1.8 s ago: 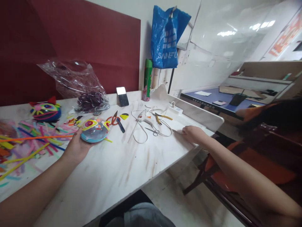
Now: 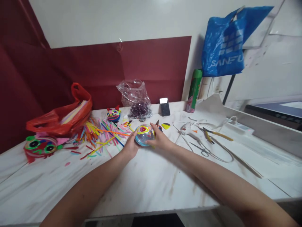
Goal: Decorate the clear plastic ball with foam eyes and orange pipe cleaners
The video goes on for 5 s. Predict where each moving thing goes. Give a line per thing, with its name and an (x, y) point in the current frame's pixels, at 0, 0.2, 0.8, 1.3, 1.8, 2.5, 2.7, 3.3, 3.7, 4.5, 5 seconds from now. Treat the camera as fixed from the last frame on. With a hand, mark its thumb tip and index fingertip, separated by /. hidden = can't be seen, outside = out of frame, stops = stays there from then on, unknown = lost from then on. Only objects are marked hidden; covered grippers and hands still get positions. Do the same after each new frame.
left hand: (137, 131)/(141, 129) (139, 132)/(141, 130) (138, 131)/(140, 130) (136, 126)/(138, 132) (144, 132)/(139, 133) (142, 130)/(141, 131) (137, 126)/(140, 131) (132, 127)/(132, 132) (133, 127)/(132, 135) (143, 132)/(139, 131) (134, 129)/(135, 131)
right hand: (144, 143)/(149, 123) (146, 145)/(150, 126) (149, 146)/(151, 127) (153, 141)/(149, 128) (151, 148)/(148, 130) (148, 147)/(150, 128) (149, 146)/(150, 128) (149, 146)/(151, 127) (149, 146)/(151, 126) (149, 147)/(151, 127) (153, 142)/(151, 126)

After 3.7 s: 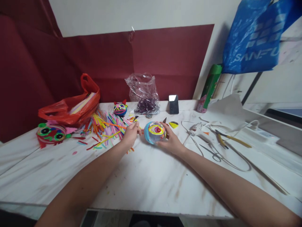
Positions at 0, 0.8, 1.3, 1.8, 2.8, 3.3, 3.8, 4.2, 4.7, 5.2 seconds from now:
white hot glue gun: (198, 130) (198, 130) (198, 130) (198, 130) (198, 130) (201, 128) (194, 134) (188, 139) (184, 142) (182, 142)
long translucent glue stick: (250, 157) (250, 157) (250, 157) (250, 157) (250, 157) (247, 155) (244, 152) (241, 149) (238, 152) (237, 155)
left hand: (141, 122)/(139, 130) (150, 128)/(146, 127) (142, 124)/(142, 127) (153, 136)/(151, 124) (155, 136)/(154, 127) (155, 135)/(153, 126) (155, 138)/(152, 126) (157, 140)/(155, 129) stops
right hand: (156, 143)/(159, 123) (155, 145)/(158, 124) (161, 140)/(160, 123) (157, 143)/(159, 123) (156, 139)/(157, 122) (200, 132)/(202, 132) unknown

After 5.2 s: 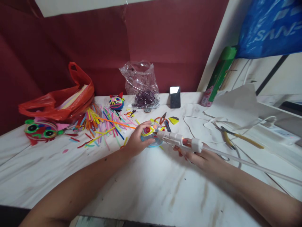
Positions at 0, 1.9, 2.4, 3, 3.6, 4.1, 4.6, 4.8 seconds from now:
white hot glue gun: (181, 143) (179, 143) (179, 143) (179, 143) (197, 130) (200, 127) (218, 117) (217, 124)
long translucent glue stick: (249, 164) (249, 171) (249, 171) (249, 172) (260, 159) (262, 153) (236, 144) hidden
left hand: (155, 140)/(151, 128) (155, 140)/(150, 127) (155, 139)/(150, 127) (155, 139)/(151, 127) (149, 131)/(147, 127) stops

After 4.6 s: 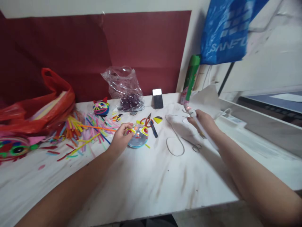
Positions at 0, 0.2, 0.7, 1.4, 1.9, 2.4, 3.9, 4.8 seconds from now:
white hot glue gun: (192, 113) (193, 120) (186, 124) stops
slim dark blue craft tool: (154, 129) (154, 129) (154, 129) (155, 120) (142, 134) stops
right hand: (190, 119)/(191, 118) (193, 126)/(196, 124) (161, 126)/(158, 124) (155, 124)/(154, 127) (147, 138)/(145, 137) (148, 137)/(145, 137) stops

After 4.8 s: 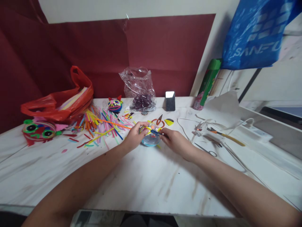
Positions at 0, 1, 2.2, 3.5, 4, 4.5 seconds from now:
slim dark blue craft tool: (156, 133) (157, 133) (156, 133) (161, 129) stops
left hand: (148, 130)/(148, 127) (152, 137)/(149, 127) (152, 140)/(152, 126) (149, 139)/(146, 124) (146, 130)/(144, 125) (144, 129)/(143, 125)

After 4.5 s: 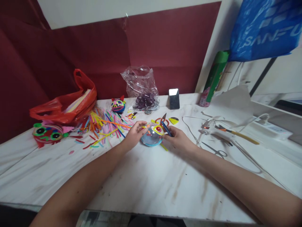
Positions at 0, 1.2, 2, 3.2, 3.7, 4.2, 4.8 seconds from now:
left hand: (148, 129)/(146, 125) (149, 132)/(148, 124) (158, 143)/(153, 125) (152, 135)/(145, 121) (151, 138)/(146, 121) (151, 139)/(147, 121) (154, 139)/(145, 120)
right hand: (161, 135)/(162, 133) (162, 134)/(162, 132) (164, 134)/(161, 128) (165, 129)/(164, 130) (161, 134)/(161, 131) (162, 132)/(163, 132) (166, 132)/(161, 129)

